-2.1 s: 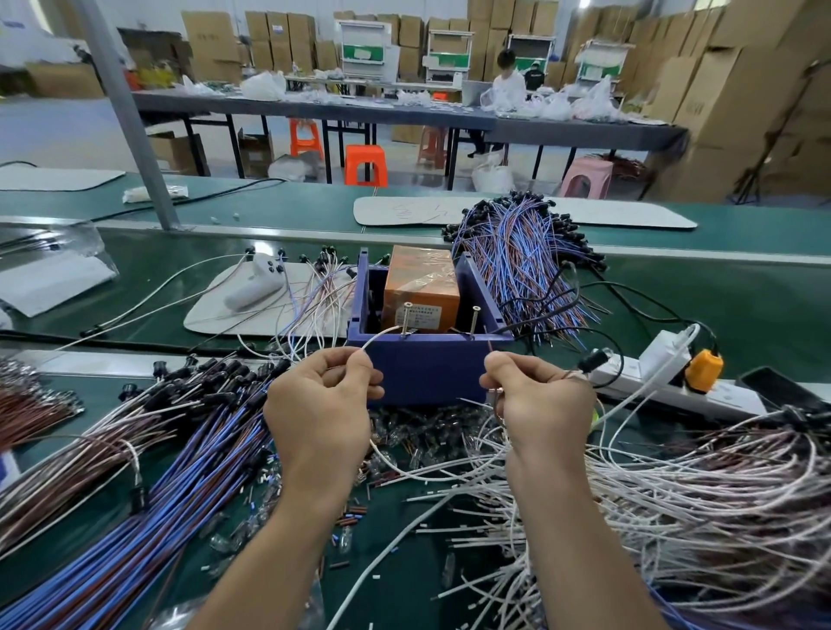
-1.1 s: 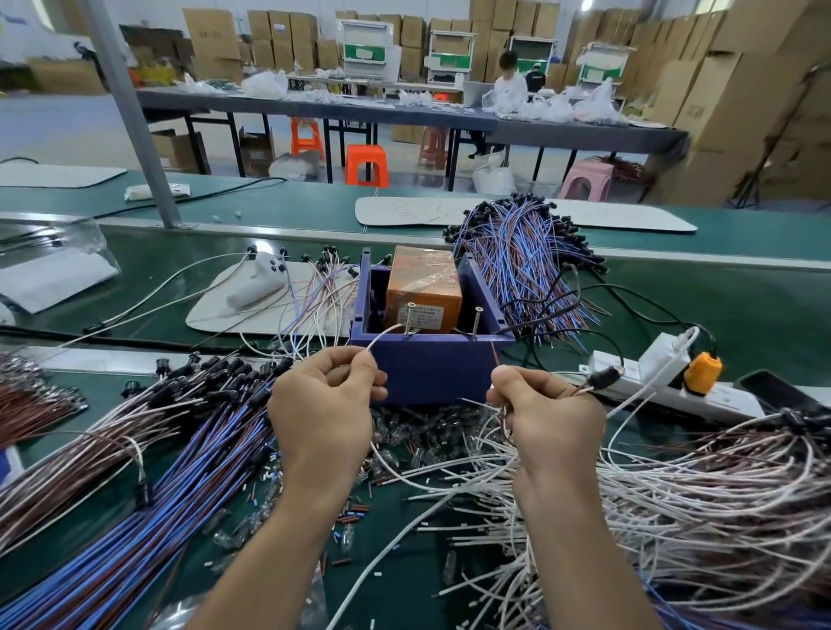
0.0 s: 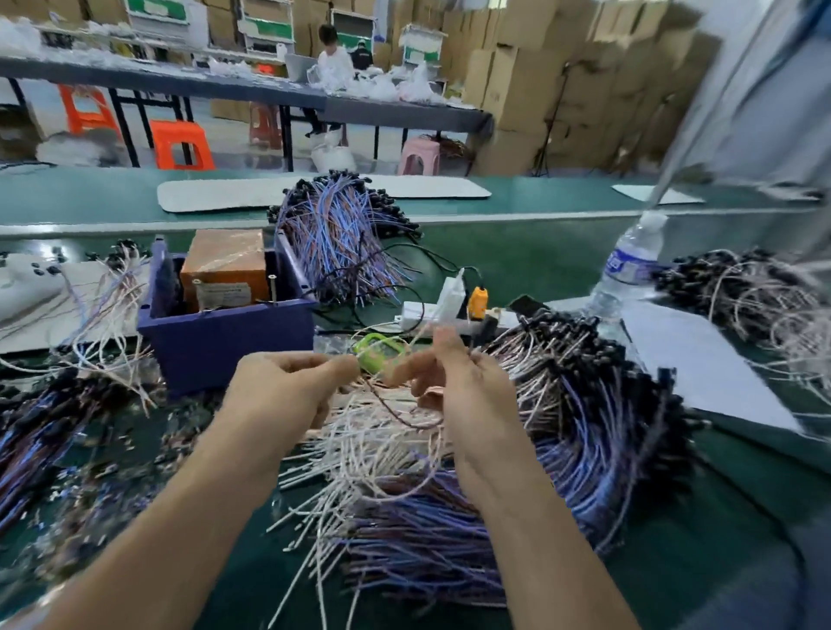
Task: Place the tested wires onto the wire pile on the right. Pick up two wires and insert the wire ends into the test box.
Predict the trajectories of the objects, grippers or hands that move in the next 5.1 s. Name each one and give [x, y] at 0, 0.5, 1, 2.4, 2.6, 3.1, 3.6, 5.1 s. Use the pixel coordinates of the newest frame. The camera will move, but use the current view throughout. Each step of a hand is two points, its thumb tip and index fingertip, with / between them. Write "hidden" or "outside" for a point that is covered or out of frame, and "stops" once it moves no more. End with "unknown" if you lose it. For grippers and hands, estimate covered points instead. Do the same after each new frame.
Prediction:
white and brown wire pair with black lamp socket: [409, 422] [494, 403] hidden hidden hidden hidden hidden hidden
white and brown wire pair with black lamp socket: hidden hidden hidden hidden hidden outside outside [241, 395]
left hand: [356, 359]/[356, 375] [367, 376]/[370, 397] [461, 431]/[468, 394] outside outside outside outside [231, 399]/[239, 388]
right hand: [440, 321]/[385, 374] [530, 330]/[539, 364] [540, 335]/[537, 334] [72, 433]/[35, 432] [61, 436]/[6, 436] outside [74, 277]/[52, 285] [337, 332]/[326, 340]

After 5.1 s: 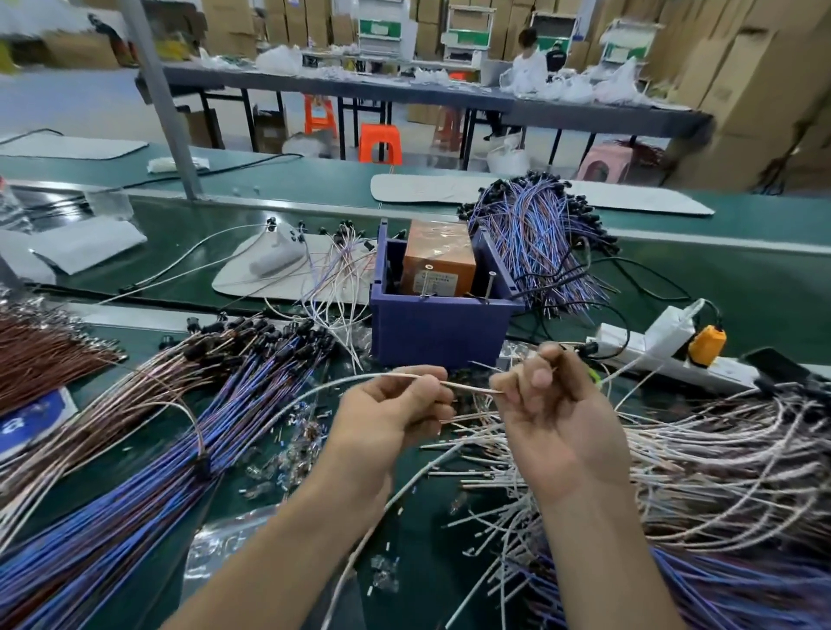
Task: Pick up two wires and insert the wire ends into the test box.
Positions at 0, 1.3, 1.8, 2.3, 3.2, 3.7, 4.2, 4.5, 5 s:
white and brown wire pair with black lamp socket: [448, 384] [416, 389] [416, 488] [436, 537] [459, 416] [458, 393] [472, 387] stops
left hand: [439, 386]/[448, 377] [351, 362]/[365, 352] [356, 361]/[366, 386] [444, 423]/[423, 458] [460, 426]/[452, 409] [381, 359]/[398, 361] [423, 307]/[436, 312] [425, 310]/[433, 315] [434, 308]/[444, 314]
right hand: [550, 344]/[545, 352] [521, 357]/[507, 371] [487, 370]/[472, 382] [427, 394]/[438, 375] [537, 350]/[542, 352] [521, 344]/[514, 344] [500, 325]/[492, 335] [495, 330]/[487, 340] [498, 334]/[492, 345]

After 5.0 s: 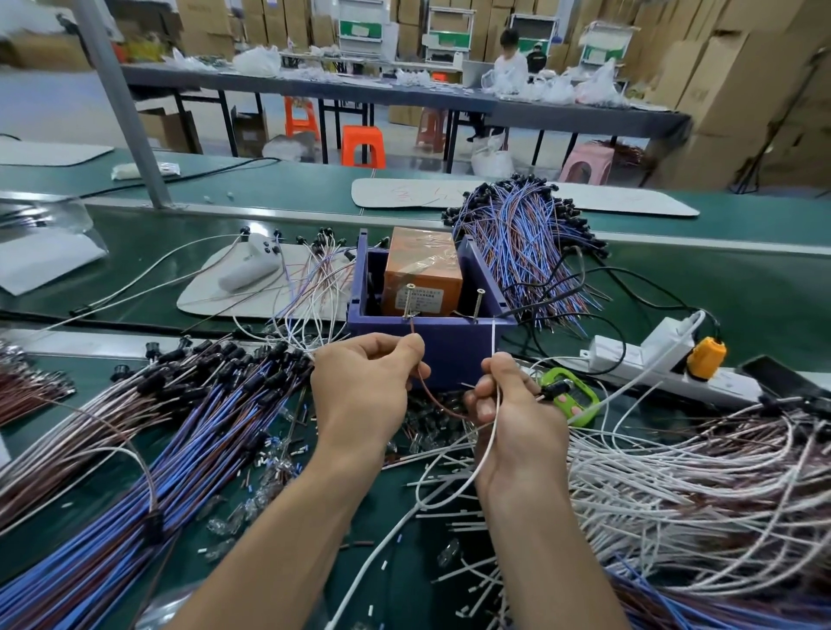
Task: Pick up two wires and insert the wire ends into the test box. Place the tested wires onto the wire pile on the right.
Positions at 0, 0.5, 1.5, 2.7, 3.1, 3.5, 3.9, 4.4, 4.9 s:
white and brown wire pair with black lamp socket: [461, 418] [464, 414] [532, 474] [686, 494] hidden hidden hidden hidden hidden
blue and brown wire pair with black lamp socket: hidden hidden hidden hidden hidden hidden hidden [232, 402] [282, 397]
left hand: [418, 331]/[428, 339] [412, 330]/[422, 338] [496, 370]/[503, 373] [549, 469]/[554, 471] [561, 454]/[564, 458] [438, 394]/[452, 364] [218, 406]/[220, 367] [216, 411]/[216, 391] [266, 414]/[273, 393]
right hand: [489, 356]/[482, 369] [487, 353]/[486, 366] [490, 370]/[491, 386] [790, 407]/outside outside [539, 414]/[523, 393] [318, 405]/[297, 396] [290, 400]/[263, 400] [407, 340]/[394, 344]

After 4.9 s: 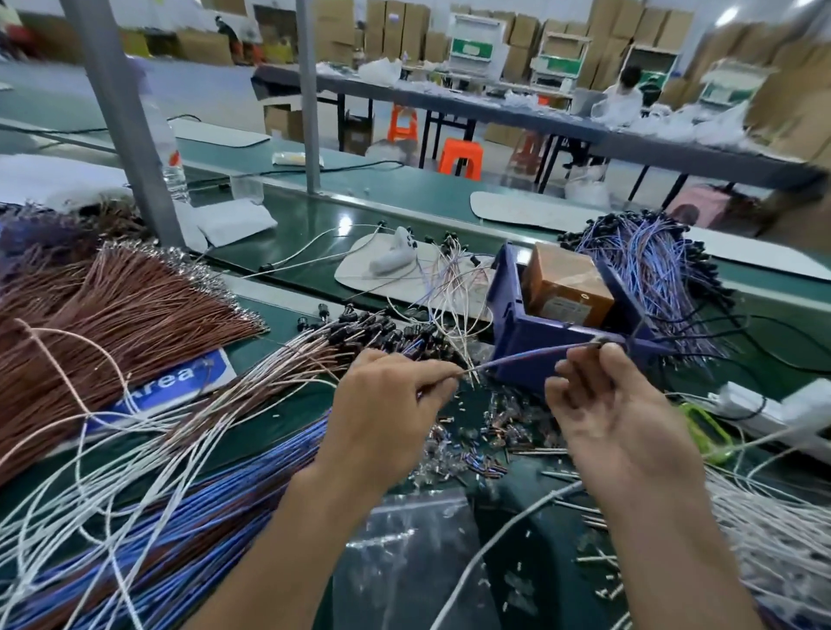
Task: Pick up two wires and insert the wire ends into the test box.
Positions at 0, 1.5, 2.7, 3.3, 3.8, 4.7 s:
blue and brown wire pair with black lamp socket: [474, 368] [577, 562] [613, 562] [591, 516] [583, 495] [588, 499]
left hand: [455, 379]/[461, 363] [510, 428]/[513, 413] [498, 413]/[502, 401] [592, 379]/[604, 396] [606, 365]/[620, 366] [575, 370]/[586, 393]
right hand: [595, 342]/[594, 342] [520, 435]/[524, 448] [539, 441]/[563, 452] [585, 399]/[578, 402] [621, 396]/[621, 393] [634, 401]/[633, 401]

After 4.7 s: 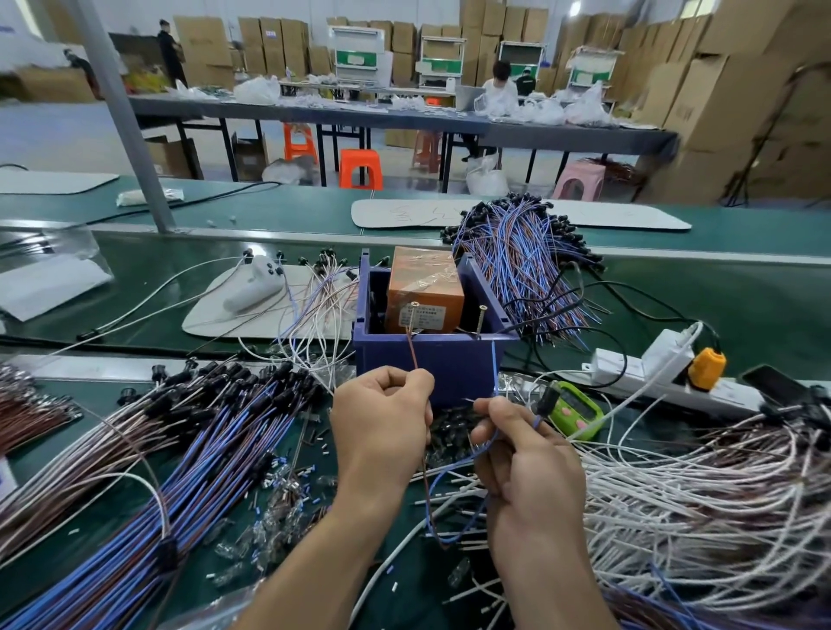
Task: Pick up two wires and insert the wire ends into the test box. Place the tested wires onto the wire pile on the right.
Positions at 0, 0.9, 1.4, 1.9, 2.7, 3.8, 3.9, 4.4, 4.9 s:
blue and brown wire pair with black lamp socket: [448, 526] [457, 507] [463, 508] [469, 511] [543, 567] outside hidden hidden hidden
left hand: [424, 382]/[433, 408] [426, 385]/[433, 409] [425, 385]/[433, 408] [425, 385]/[432, 404] [490, 372]/[491, 388] outside/[711, 616] [682, 622]/[702, 615] [366, 442]/[399, 420] [264, 411]/[243, 398]
right hand: [486, 402]/[477, 406] [501, 382]/[489, 394] [491, 380]/[478, 394] [483, 383]/[476, 403] [652, 421]/[602, 422] outside outside [439, 446]/[429, 469] [293, 450]/[276, 450]

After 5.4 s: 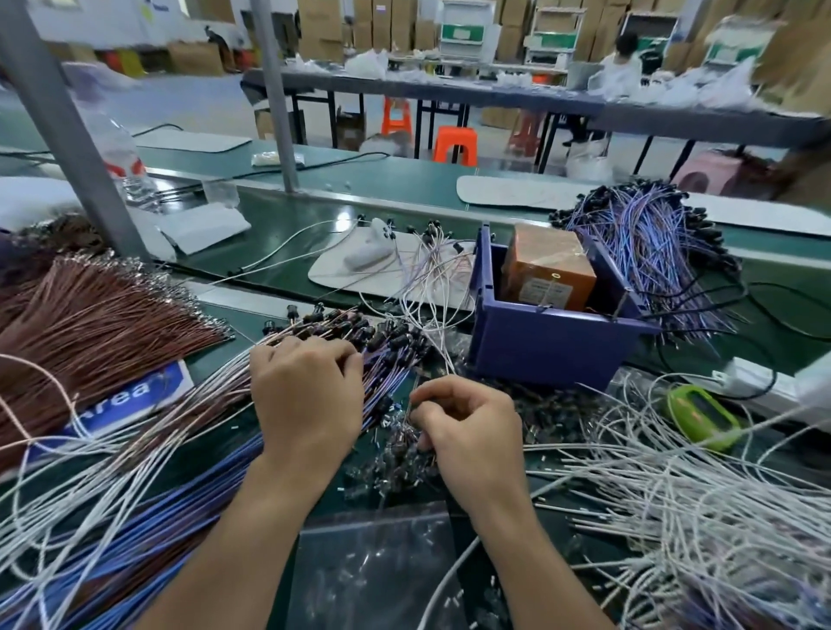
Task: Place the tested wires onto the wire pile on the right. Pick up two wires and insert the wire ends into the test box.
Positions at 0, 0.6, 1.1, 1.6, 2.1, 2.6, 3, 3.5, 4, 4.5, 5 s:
blue and brown wire pair with black lamp socket: hidden [271, 433] [347, 430] [475, 411] [545, 551] [580, 541] [577, 528] [566, 508] [563, 523] [551, 524] [552, 521]
left hand: [355, 353]/[352, 361] [343, 341]/[346, 356] [448, 386]/[453, 363] [453, 419]/[465, 403] [484, 470]/[506, 461] [448, 419]/[459, 408] [438, 409]/[448, 383] [440, 400]/[448, 366] [449, 391]/[461, 378] [431, 392]/[443, 373] [439, 382]/[452, 367]
right hand: [419, 405]/[405, 404] [446, 408]/[425, 399] [449, 367]/[422, 374] [605, 348]/[598, 383] [478, 400]/[485, 443] [481, 420]/[485, 440] [484, 411]/[482, 441] [510, 401]/[513, 425] [491, 418]/[503, 447] [484, 411]/[493, 439] [498, 402]/[502, 420]

